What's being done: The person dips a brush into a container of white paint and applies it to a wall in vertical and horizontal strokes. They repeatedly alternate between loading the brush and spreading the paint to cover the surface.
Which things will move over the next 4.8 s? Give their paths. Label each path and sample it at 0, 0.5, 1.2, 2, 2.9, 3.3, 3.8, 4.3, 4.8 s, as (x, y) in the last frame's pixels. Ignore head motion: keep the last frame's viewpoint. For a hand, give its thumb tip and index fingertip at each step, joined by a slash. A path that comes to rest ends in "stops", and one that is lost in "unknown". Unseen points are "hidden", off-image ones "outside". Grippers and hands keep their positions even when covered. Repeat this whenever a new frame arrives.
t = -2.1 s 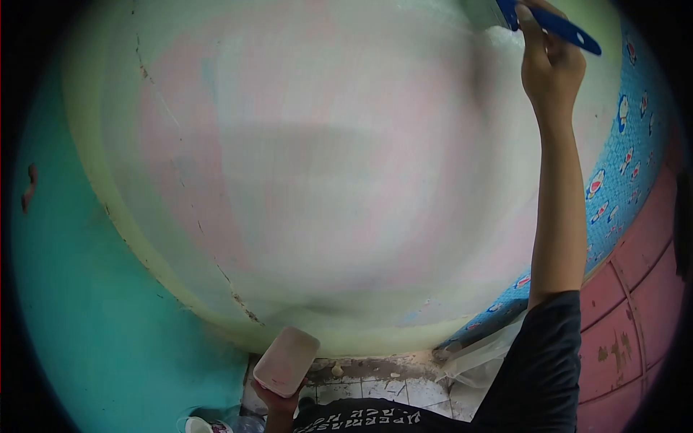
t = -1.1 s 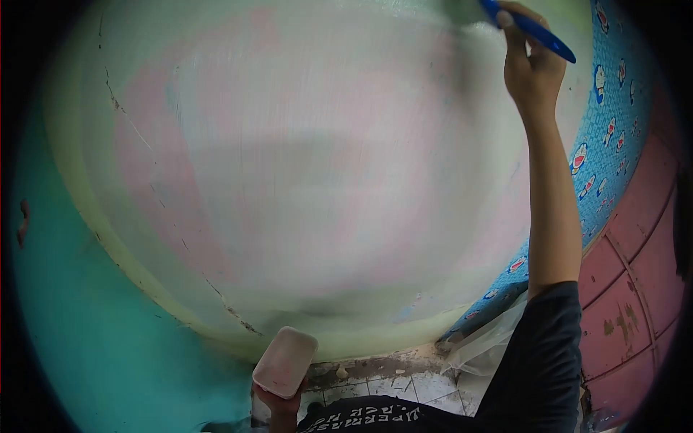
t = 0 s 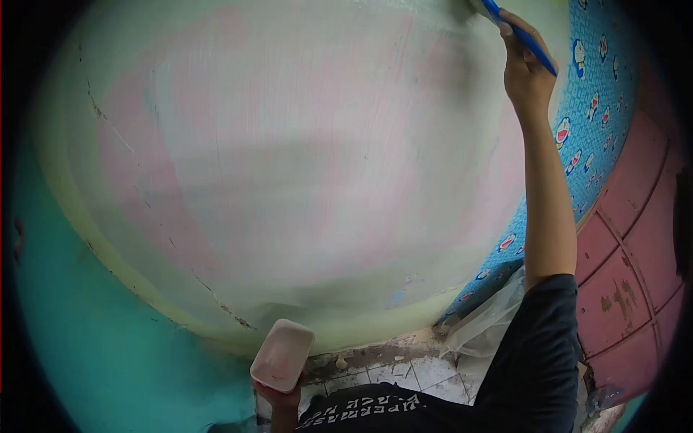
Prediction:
blue-handled paintbrush: (511, 26) (378, 300) (346, 327) (232, 352) (206, 367) (199, 379) (205, 380) (207, 383) (204, 388)
rectangular plastic paint container: (283, 355) (286, 357) (279, 350) (235, 368) (227, 362) (230, 369) (227, 371) (222, 377) (221, 379)
left hand: (255, 372)/(268, 351) (254, 371)/(273, 353) (241, 356)/(263, 339) (202, 365)/(225, 349) (193, 360)/(213, 346) (196, 362)/(217, 351) (194, 365)/(214, 352) (198, 369)/(222, 358) (191, 375)/(214, 361)
right hand: (500, 30)/(501, 19) (383, 308)/(376, 301) (355, 326)/(354, 321) (229, 351)/(233, 348) (205, 369)/(204, 362) (198, 382)/(198, 376) (204, 381)/(202, 376) (206, 384)/(206, 379) (203, 389)/(204, 385)

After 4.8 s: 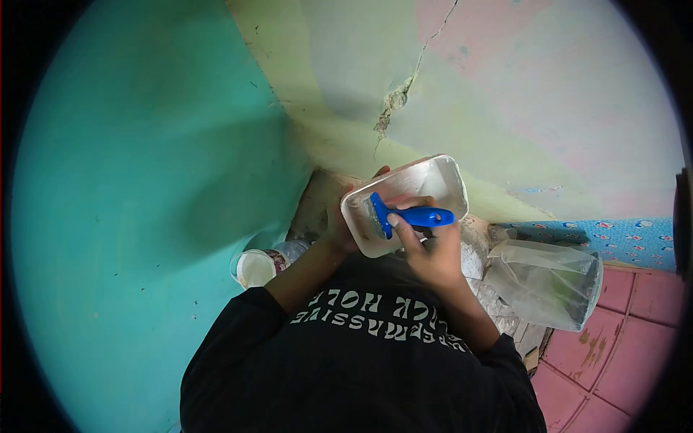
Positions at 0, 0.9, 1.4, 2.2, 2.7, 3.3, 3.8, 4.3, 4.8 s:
blue-handled paintbrush: (398, 216) (419, 224) (477, 223) (565, 190) (589, 150) hidden outside hidden (560, 22)
rectangular plastic paint container: (403, 202) (418, 202) (469, 197) (493, 188) (477, 167) (447, 159) (442, 155) (399, 148) (360, 165)
left hand: (346, 183)/(393, 170) (361, 185)/(404, 167) (423, 180)/(452, 163) (472, 180)/(490, 163) (427, 152)/(469, 145) (415, 141)/(442, 142) (411, 134)/(437, 136) (387, 165)/(390, 140) (312, 161)/(347, 146)
right hand: (394, 219)/(399, 211) (415, 225)/(419, 214) (474, 226)/(477, 216) (572, 193)/(576, 187) (597, 162)/(603, 154) unknown

